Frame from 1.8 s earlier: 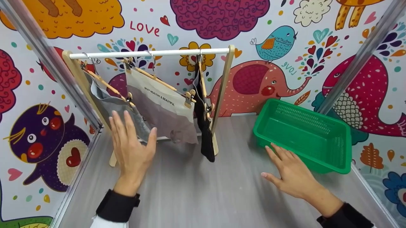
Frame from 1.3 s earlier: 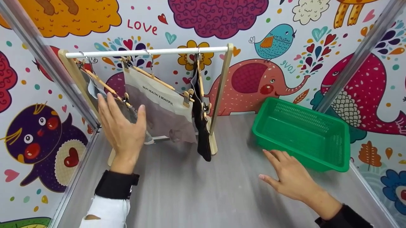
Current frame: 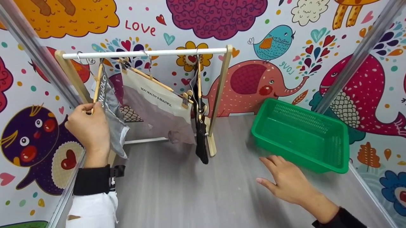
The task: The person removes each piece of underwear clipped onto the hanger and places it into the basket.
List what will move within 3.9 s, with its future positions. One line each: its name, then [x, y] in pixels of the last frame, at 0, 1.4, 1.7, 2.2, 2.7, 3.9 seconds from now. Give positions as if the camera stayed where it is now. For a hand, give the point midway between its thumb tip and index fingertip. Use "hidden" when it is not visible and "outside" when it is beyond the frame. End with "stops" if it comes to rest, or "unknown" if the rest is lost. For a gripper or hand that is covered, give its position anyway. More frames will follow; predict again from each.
gray lettered underwear: [112, 114] [113, 128] [114, 140] [112, 163] [120, 174] [154, 192]
wooden clip hanger: [98, 87] [94, 98] [95, 110] [97, 138] [107, 151] [147, 168]
left hand: [94, 105] [86, 125] [84, 139] [78, 171] [71, 187] [106, 195]

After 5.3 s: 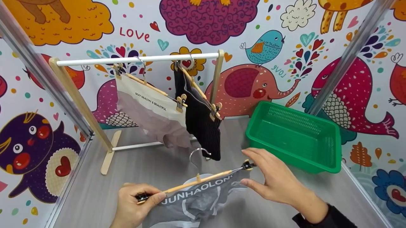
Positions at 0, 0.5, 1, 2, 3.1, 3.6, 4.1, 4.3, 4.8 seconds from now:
gray lettered underwear: [195, 203] [207, 202] [211, 199] [219, 192] [218, 192] [217, 191] [218, 191] [217, 192] [256, 207]
wooden clip hanger: [199, 181] [214, 182] [220, 181] [226, 174] stops
left hand: [164, 198] [179, 196] [186, 193] [181, 176] [181, 180] [180, 179] stops
right hand: [240, 169] [234, 180] [242, 184] [249, 180] stops

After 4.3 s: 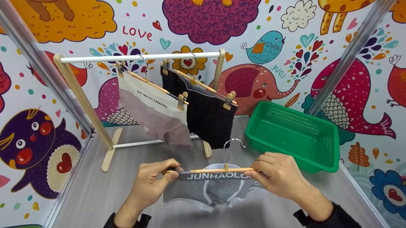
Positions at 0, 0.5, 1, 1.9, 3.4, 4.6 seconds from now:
gray lettered underwear: [217, 187] [255, 202] [254, 203] [254, 205] [255, 203] [255, 198]
left hand: [181, 174] [181, 173] [182, 171] [195, 174] [198, 181] [192, 180]
right hand: [248, 176] [247, 175] [247, 176] [247, 177] [246, 178] [261, 170]

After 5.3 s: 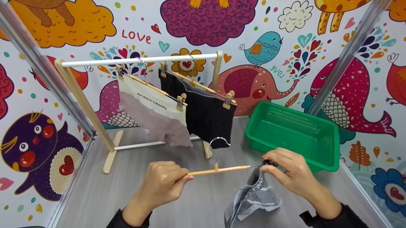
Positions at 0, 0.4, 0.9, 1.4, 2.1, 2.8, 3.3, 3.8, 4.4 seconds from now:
gray lettered underwear: [252, 198] [241, 196] stops
wooden clip hanger: [216, 170] [216, 170] [214, 172] [213, 172] [211, 172] [187, 170] [170, 164] [148, 161] [114, 157]
left hand: [191, 180] [191, 181] [188, 183] [187, 183] [183, 185] [159, 188] [143, 187] [120, 187] [86, 188]
right hand: [261, 168] [262, 167] [261, 167] [259, 167] [254, 165] [254, 166] [250, 172] [249, 177] [247, 183]

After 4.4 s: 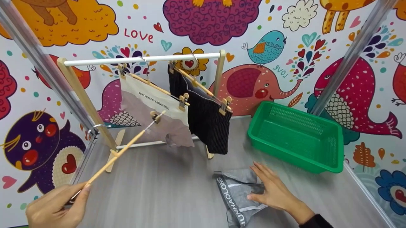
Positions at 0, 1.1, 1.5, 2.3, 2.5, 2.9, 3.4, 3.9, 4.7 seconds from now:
gray lettered underwear: [241, 195] [241, 195] [241, 195] [238, 197] [237, 197] [235, 198] [231, 197] [234, 185] [241, 178]
wooden clip hanger: [116, 157] [99, 140] [93, 132] [91, 118] [91, 115] [87, 107] [83, 92] [84, 85] [92, 90]
left hand: [88, 187] [78, 174] [73, 167] [73, 151] [74, 147] [72, 138] [68, 118] [71, 108] [80, 112]
right hand: [249, 183] [246, 197] [246, 199] [245, 201] [244, 201] [245, 202] [243, 199] [248, 191] [253, 182]

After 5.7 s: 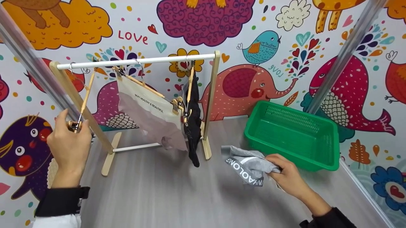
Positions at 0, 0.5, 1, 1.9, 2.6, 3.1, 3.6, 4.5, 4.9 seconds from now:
gray lettered underwear: [250, 165] [262, 148] [278, 135] [300, 127] [292, 139] stops
left hand: [77, 117] [82, 128] [85, 134] [97, 144] [103, 149] [108, 151] [119, 149] [142, 142] [150, 141]
right hand: [263, 169] [276, 152] [291, 138] [310, 126] [321, 121] [317, 123] [314, 127] [300, 133] [297, 136]

